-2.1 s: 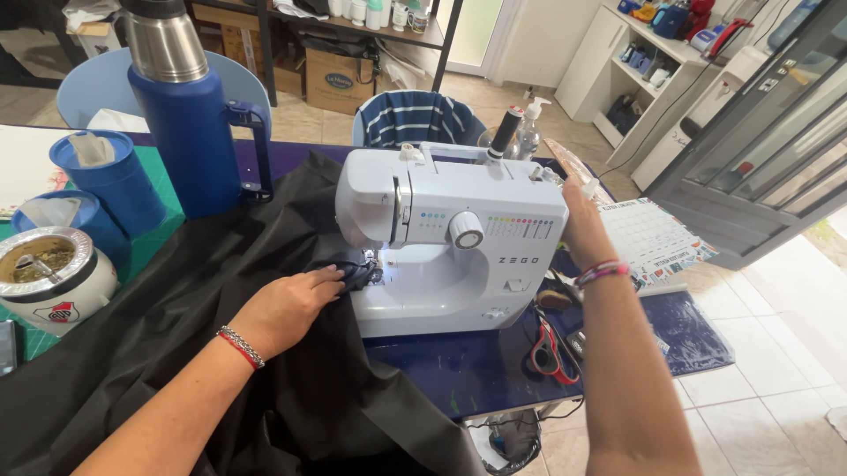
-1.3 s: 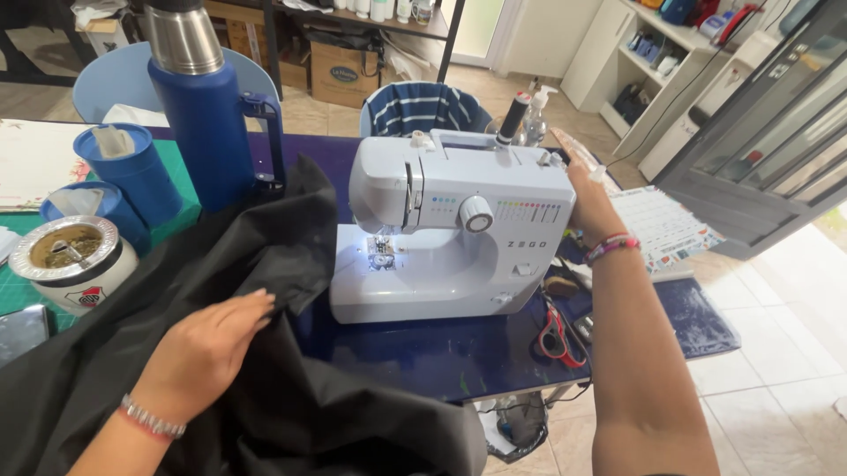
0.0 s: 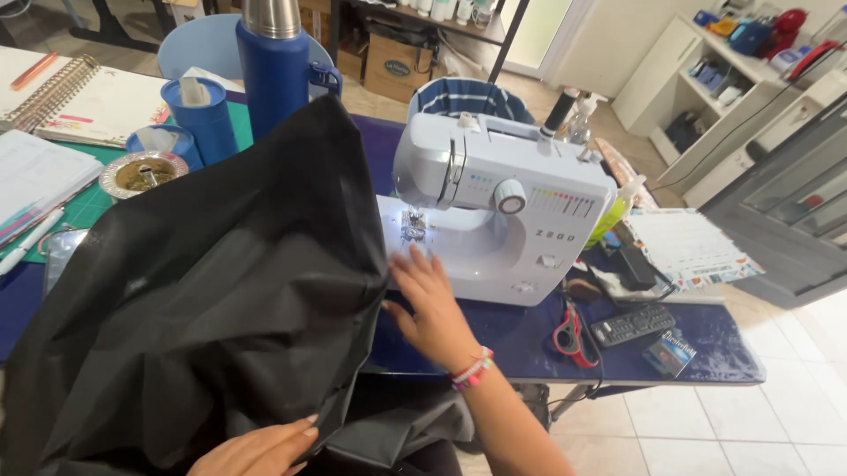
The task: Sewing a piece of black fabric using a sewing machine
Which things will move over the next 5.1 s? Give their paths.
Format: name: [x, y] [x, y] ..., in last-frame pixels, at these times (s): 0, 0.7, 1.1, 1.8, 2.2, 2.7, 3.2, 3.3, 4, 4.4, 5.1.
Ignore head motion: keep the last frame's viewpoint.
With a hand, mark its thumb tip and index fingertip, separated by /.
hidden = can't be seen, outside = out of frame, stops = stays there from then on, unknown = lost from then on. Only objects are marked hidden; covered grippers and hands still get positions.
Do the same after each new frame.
black fabric: [218, 311] [199, 323] [206, 304] [239, 257] [246, 257] [205, 269] [351, 405] [341, 429] [292, 384] [269, 394] [266, 385]
left hand: [302, 446]/[308, 422] [417, 353]/[418, 293] [388, 235]/[380, 252] [392, 159]/[388, 169] [384, 174]/[383, 186] [440, 321]/[424, 292] [453, 386]/[461, 369] [416, 394]/[421, 386] [321, 406]/[307, 394] [373, 439]/[382, 445] [366, 442]/[370, 452]
right hand: [393, 298]/[394, 269] [426, 327]/[421, 329] [439, 258]/[433, 269] [406, 223]/[400, 205] [413, 239]/[409, 224] [440, 336]/[443, 330] [627, 435]/[612, 435] [597, 465]/[585, 460] outside outside outside

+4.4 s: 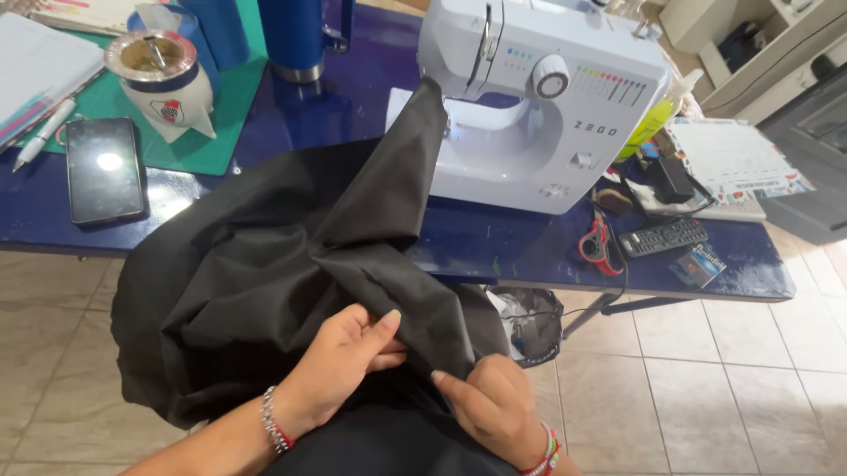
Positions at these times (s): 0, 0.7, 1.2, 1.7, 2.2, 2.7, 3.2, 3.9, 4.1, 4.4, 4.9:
left hand: [394, 317]/[403, 324] [387, 321]/[391, 331] [387, 322]/[386, 340] [384, 315]/[391, 332] [382, 318]/[380, 338] [385, 319]/[380, 340] [368, 307]/[364, 330] [362, 304]/[361, 328] [362, 306]/[365, 327] [363, 307]/[362, 331] [371, 314]/[374, 310]
right hand: [449, 374]/[437, 372] [483, 350]/[478, 352] [488, 350]/[486, 350] [471, 347]/[466, 347] [457, 390]/[449, 394] [478, 388]/[478, 394] [438, 368]/[438, 335] [516, 357]/[500, 369] [515, 353]/[504, 366] [521, 356]/[515, 367] [441, 375]/[436, 360]

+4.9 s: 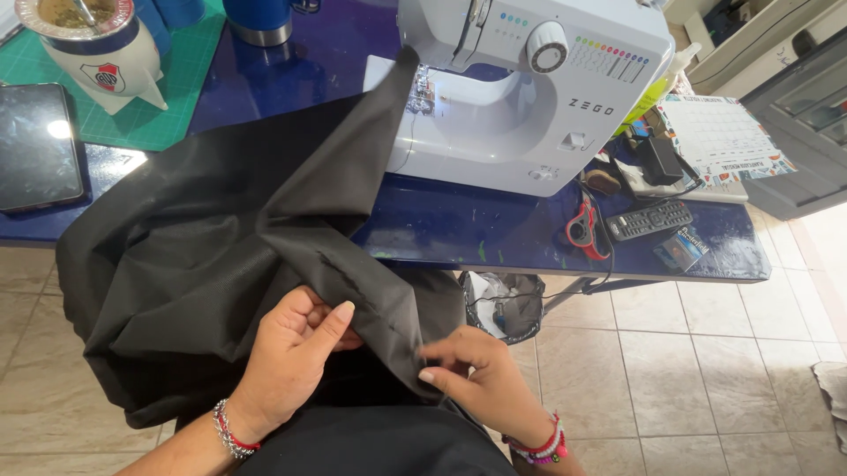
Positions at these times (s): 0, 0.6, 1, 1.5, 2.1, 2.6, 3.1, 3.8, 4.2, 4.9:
black fabric: [251, 258] [254, 237] [266, 237] [263, 242] [265, 244] [266, 253] [260, 253] [231, 233] [251, 229] [250, 226]
left hand: [349, 311]/[353, 306] [430, 359]/[429, 369] [447, 343]/[434, 349] [455, 351]/[450, 356] [430, 312]/[427, 327] [388, 340]/[365, 333] [379, 286]/[377, 263] [294, 214]/[273, 250] [342, 259]/[357, 293] [376, 315]/[370, 313]
right hand: [424, 372]/[420, 357] [460, 371]/[462, 369] [466, 364]/[484, 342] [463, 373]/[492, 361] [466, 365]/[471, 348] [456, 352]/[445, 358] [396, 355]/[389, 361] [419, 370]/[410, 374] [403, 325]/[405, 292] [417, 309]/[422, 289]

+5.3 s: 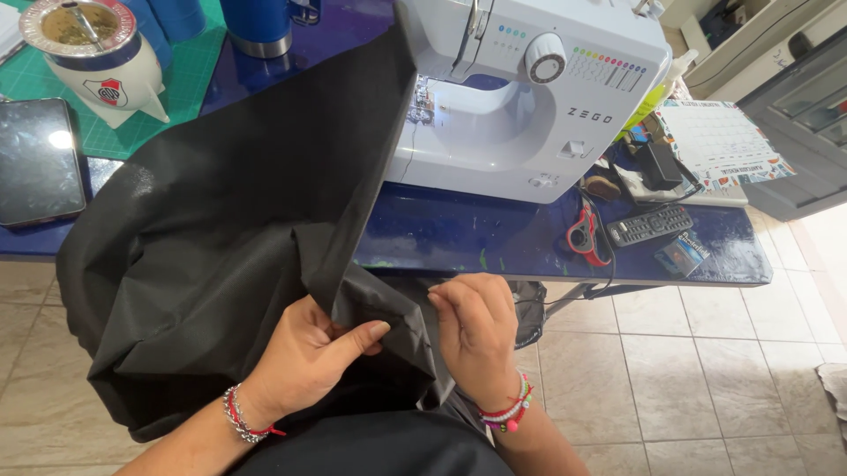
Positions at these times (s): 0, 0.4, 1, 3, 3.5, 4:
black fabric: [251, 238] [254, 241] [257, 247] hidden hidden [320, 193]
left hand: [382, 327]/[374, 330] [377, 317]/[367, 320] [373, 309]/[375, 334] unknown
right hand: [441, 294]/[438, 295] [434, 360]/[437, 370] [418, 351]/[425, 308] unknown

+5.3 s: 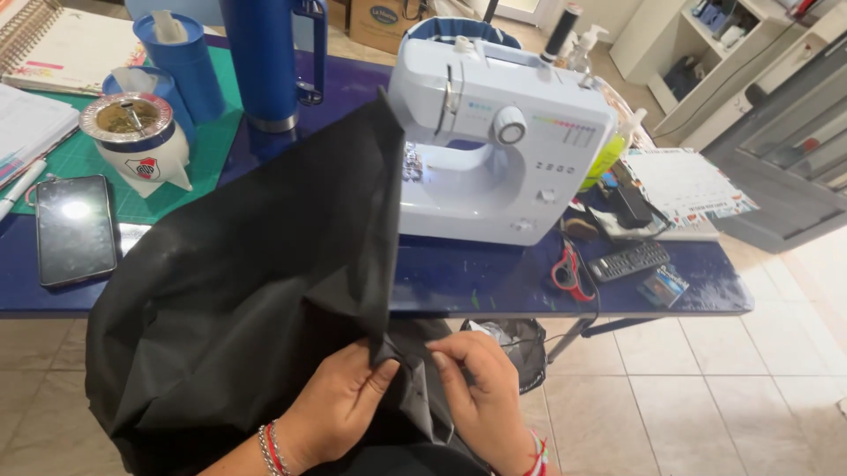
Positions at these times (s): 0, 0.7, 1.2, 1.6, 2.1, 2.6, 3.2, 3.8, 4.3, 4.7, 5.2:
black fabric: [265, 297] [262, 304] [251, 295] [254, 295] [253, 293] [249, 288] [254, 288] [262, 292] [263, 292] [257, 289] [253, 286]
left hand: [393, 368]/[396, 373] [381, 387]/[400, 384] [358, 369]/[353, 392] [375, 378]/[389, 385] [368, 371]/[371, 399] [390, 387]/[391, 364] [393, 382]/[385, 384] [396, 386]/[391, 386] [401, 386]/[387, 397] [390, 380]/[380, 384] [391, 380]/[390, 378]
right hand: [439, 356]/[431, 347] [417, 392]/[409, 367] [491, 335]/[481, 344] [406, 373]/[404, 367] [469, 344]/[463, 350] [414, 375]/[411, 360] [422, 384]/[422, 358] [417, 378]/[418, 368] [430, 362]/[430, 364] [429, 372]/[428, 384] [469, 354]/[456, 363]

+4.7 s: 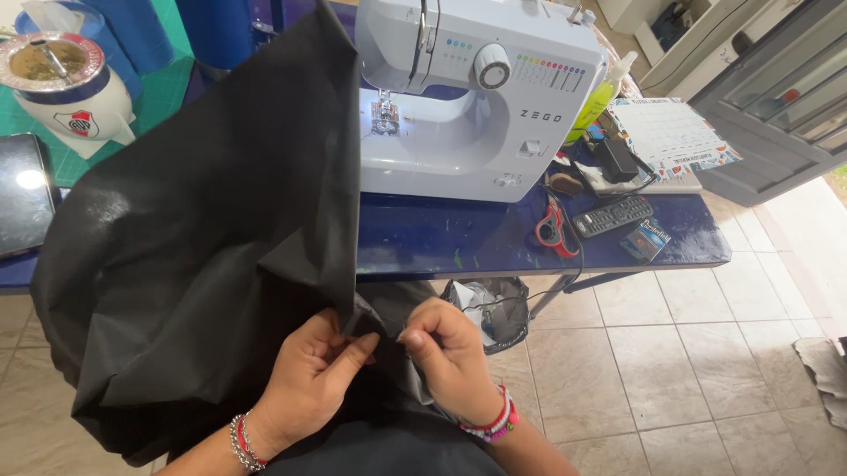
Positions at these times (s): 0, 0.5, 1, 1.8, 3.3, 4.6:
black fabric: [218, 251] [214, 248] [225, 277] [207, 266] [223, 263] [184, 261]
left hand: [372, 341]/[362, 346] [373, 340]/[372, 339] [340, 309]/[326, 348] [324, 314]/[322, 354] [350, 329]/[355, 381] [305, 320]/[355, 349]
right hand: [411, 331]/[411, 343] [452, 311]/[439, 321] [418, 353]/[417, 370] [355, 353]/[360, 303] [450, 318]/[433, 329] [385, 369]/[383, 332]

